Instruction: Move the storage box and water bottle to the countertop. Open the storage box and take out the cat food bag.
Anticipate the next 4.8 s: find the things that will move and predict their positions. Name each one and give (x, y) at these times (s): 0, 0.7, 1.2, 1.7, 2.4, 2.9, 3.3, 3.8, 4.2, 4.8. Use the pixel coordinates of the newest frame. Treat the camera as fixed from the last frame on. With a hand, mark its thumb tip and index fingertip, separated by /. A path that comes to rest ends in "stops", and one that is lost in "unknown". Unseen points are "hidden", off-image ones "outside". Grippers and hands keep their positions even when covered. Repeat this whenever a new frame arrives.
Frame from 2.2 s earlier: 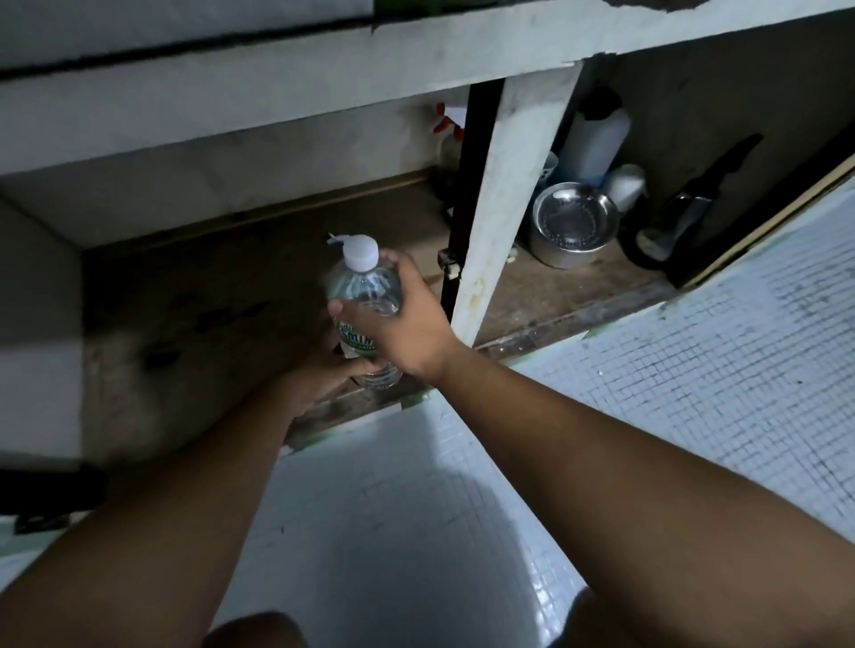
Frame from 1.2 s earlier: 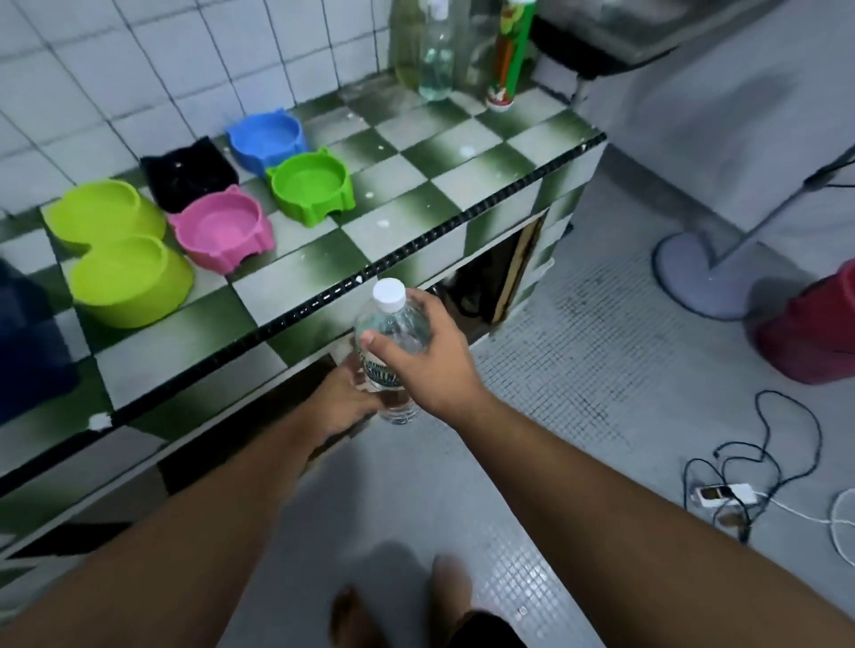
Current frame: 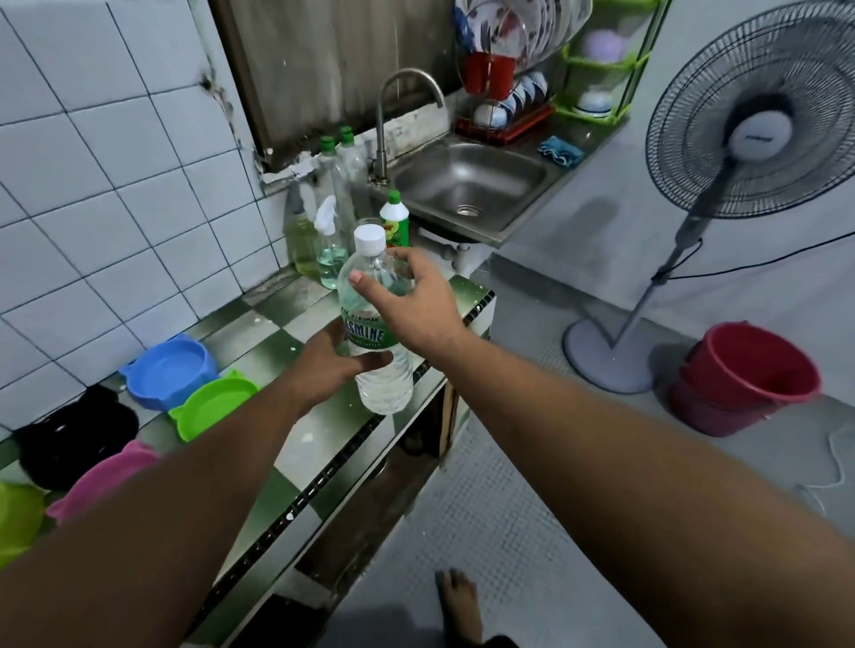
clear water bottle with white cap and green label: (377, 325) (383, 267) (370, 265) (348, 263) (324, 261) (327, 262) (329, 260) (314, 262) stops
left hand: (391, 353)/(377, 319) (392, 296)/(382, 272) (379, 295)/(369, 271) (357, 292)/(344, 271) (340, 284)/(315, 270) (341, 284)/(321, 269) (346, 278)/(318, 261) (323, 275)/(287, 256) (278, 312)/(257, 293) (89, 420)/(65, 413)
right hand: (346, 271)/(382, 255) (367, 222)/(386, 216) (355, 223)/(371, 217) (332, 222)/(346, 217) (308, 220)/(316, 210) (322, 233)/(340, 223) (328, 237)/(344, 227) (304, 241)/(335, 222) (249, 281)/(286, 255) (115, 368)/(140, 348)

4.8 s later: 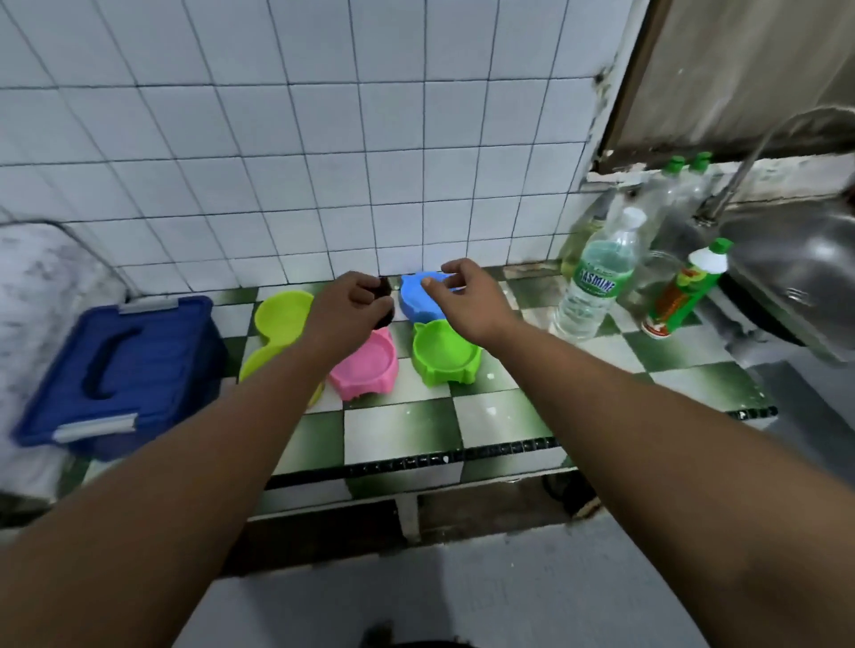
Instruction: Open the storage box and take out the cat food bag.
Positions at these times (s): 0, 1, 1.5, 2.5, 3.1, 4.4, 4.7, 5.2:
left hand: (389, 304)/(380, 290) (116, 385)/(111, 377) (91, 434)/(95, 415) (97, 433)/(98, 420) (88, 441)/(70, 434) (82, 433)/(74, 441) (78, 435)/(73, 440) (57, 408)/(48, 388)
right hand: (424, 279)/(440, 273) (151, 340)/(172, 331) (130, 339)/(140, 334) (166, 304)/(162, 303) (174, 300)/(168, 298) (163, 295)/(167, 299) (166, 297)/(169, 301) (171, 295)/(188, 285)

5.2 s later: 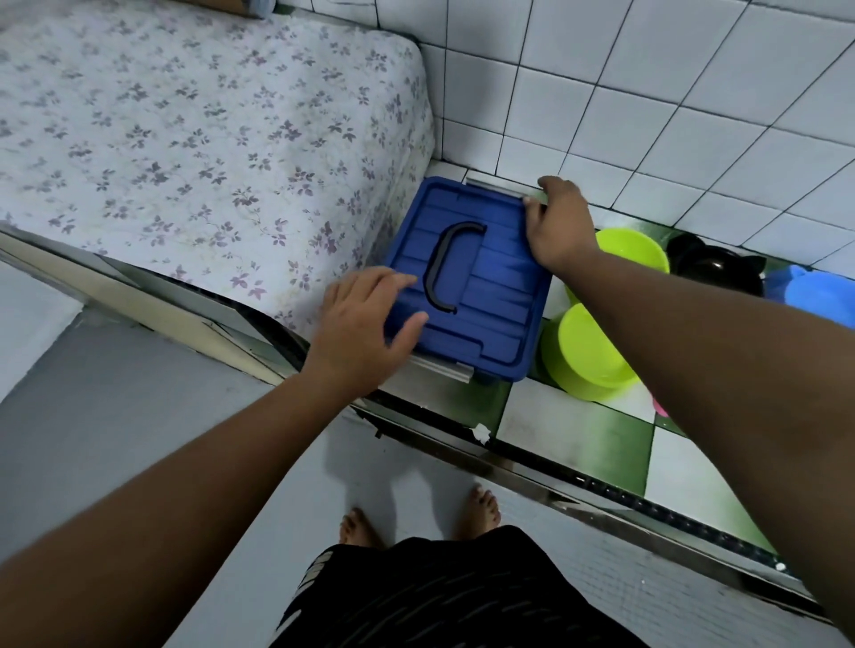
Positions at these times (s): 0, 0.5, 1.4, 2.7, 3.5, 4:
blue storage box lid with black handle: (464, 274) (469, 276) (319, 137) (213, 136) (222, 141) (222, 141)
light blue cat food bag: hidden hidden (449, 287) (449, 287) (467, 283) (468, 277)
left hand: (420, 314)/(406, 279) (401, 284)/(397, 271) (295, 185)/(255, 110) (255, 161)/(232, 106) (426, 268)/(426, 261) (429, 220)/(434, 231)
right hand: (531, 197)/(542, 185) (547, 217)/(548, 220) (363, 80)/(429, 66) (351, 126)/(377, 90) (503, 286)/(515, 274) (530, 250)/(522, 256)

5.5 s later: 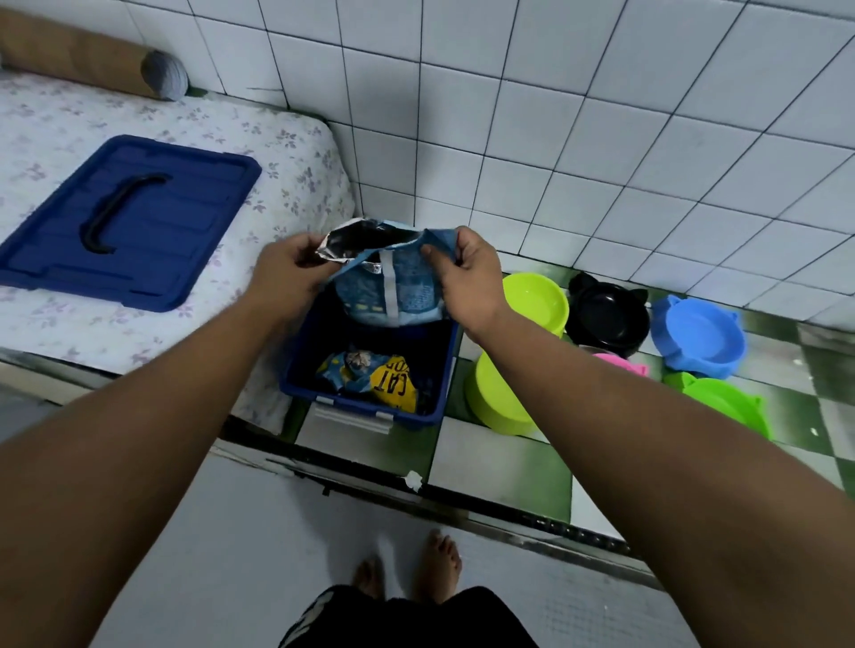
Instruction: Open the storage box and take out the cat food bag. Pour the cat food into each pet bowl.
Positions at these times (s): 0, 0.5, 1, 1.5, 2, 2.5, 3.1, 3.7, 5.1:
light blue cat food bag: (390, 274) (495, 206) (749, 289) (743, 303) (738, 290) (734, 292) (738, 293) (755, 300) (835, 278)
left hand: (343, 268)/(343, 253) (434, 185)/(449, 194) (709, 330)/(691, 303) (727, 318)/(699, 321) (742, 316)/(701, 315) (736, 314)/(720, 322) (735, 303)/(717, 318) (745, 304)/(728, 320) (817, 301)/(765, 298)
right hand: (425, 250)/(434, 259) (573, 146)/(586, 160) (816, 234)/(839, 252) (774, 248)/(795, 255) (749, 232)/(780, 235) (732, 228)/(747, 225) (724, 226)/(745, 225) (737, 230)/(766, 230) outside

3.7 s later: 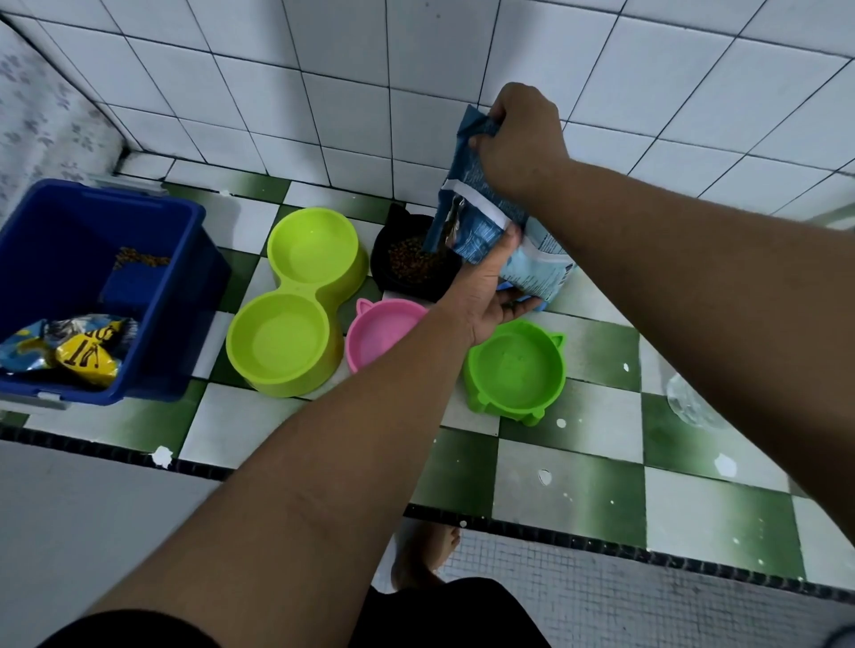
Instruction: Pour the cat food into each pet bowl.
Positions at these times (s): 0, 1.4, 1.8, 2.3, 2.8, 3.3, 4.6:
light blue cat food bag: (501, 224) (561, 190) (615, 231) (610, 242) (609, 239) (609, 236) (545, 282)
left hand: (518, 230)/(522, 250) (581, 221)/(549, 222) (634, 250)/(613, 270) (640, 248)/(626, 277) (633, 248)/(626, 277) (633, 247)/(625, 273) (586, 307)/(561, 314)
right hand: (485, 136)/(498, 132) (603, 97)/(629, 98) (638, 144)/(648, 140) (619, 156)/(627, 147) (610, 159)/(614, 148) (610, 158)/(618, 149) (570, 187)/(596, 191)

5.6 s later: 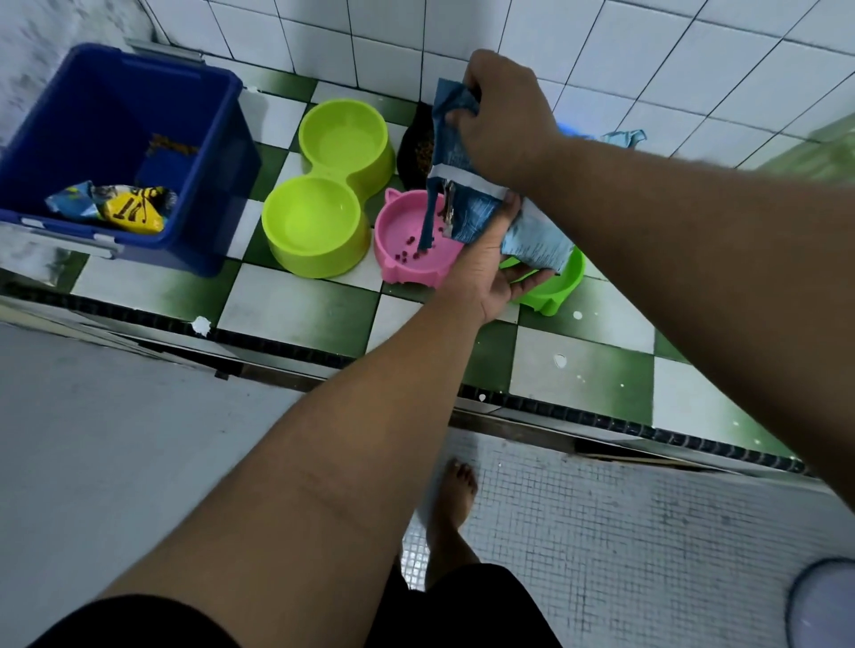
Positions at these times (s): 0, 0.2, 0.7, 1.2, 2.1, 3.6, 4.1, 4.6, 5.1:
light blue cat food bag: (494, 200) (494, 198) (499, 198) (519, 189) (640, 175) (623, 243) (642, 238) (675, 250) (685, 229)
left hand: (521, 204)/(521, 229) (519, 201)/(522, 224) (522, 201)/(528, 225) (538, 197)/(539, 221) (644, 203)/(627, 218) (647, 245)/(639, 271) (659, 247)/(648, 272) (668, 255)/(634, 263) (629, 198)/(625, 222)
right hand: (459, 108)/(471, 96) (455, 106)/(468, 96) (467, 106)/(480, 101) (498, 77)/(514, 64) (649, 62)/(679, 55) (611, 152)/(626, 145) (643, 151)/(665, 150) (747, 175)/(754, 182) (792, 168)/(794, 175)

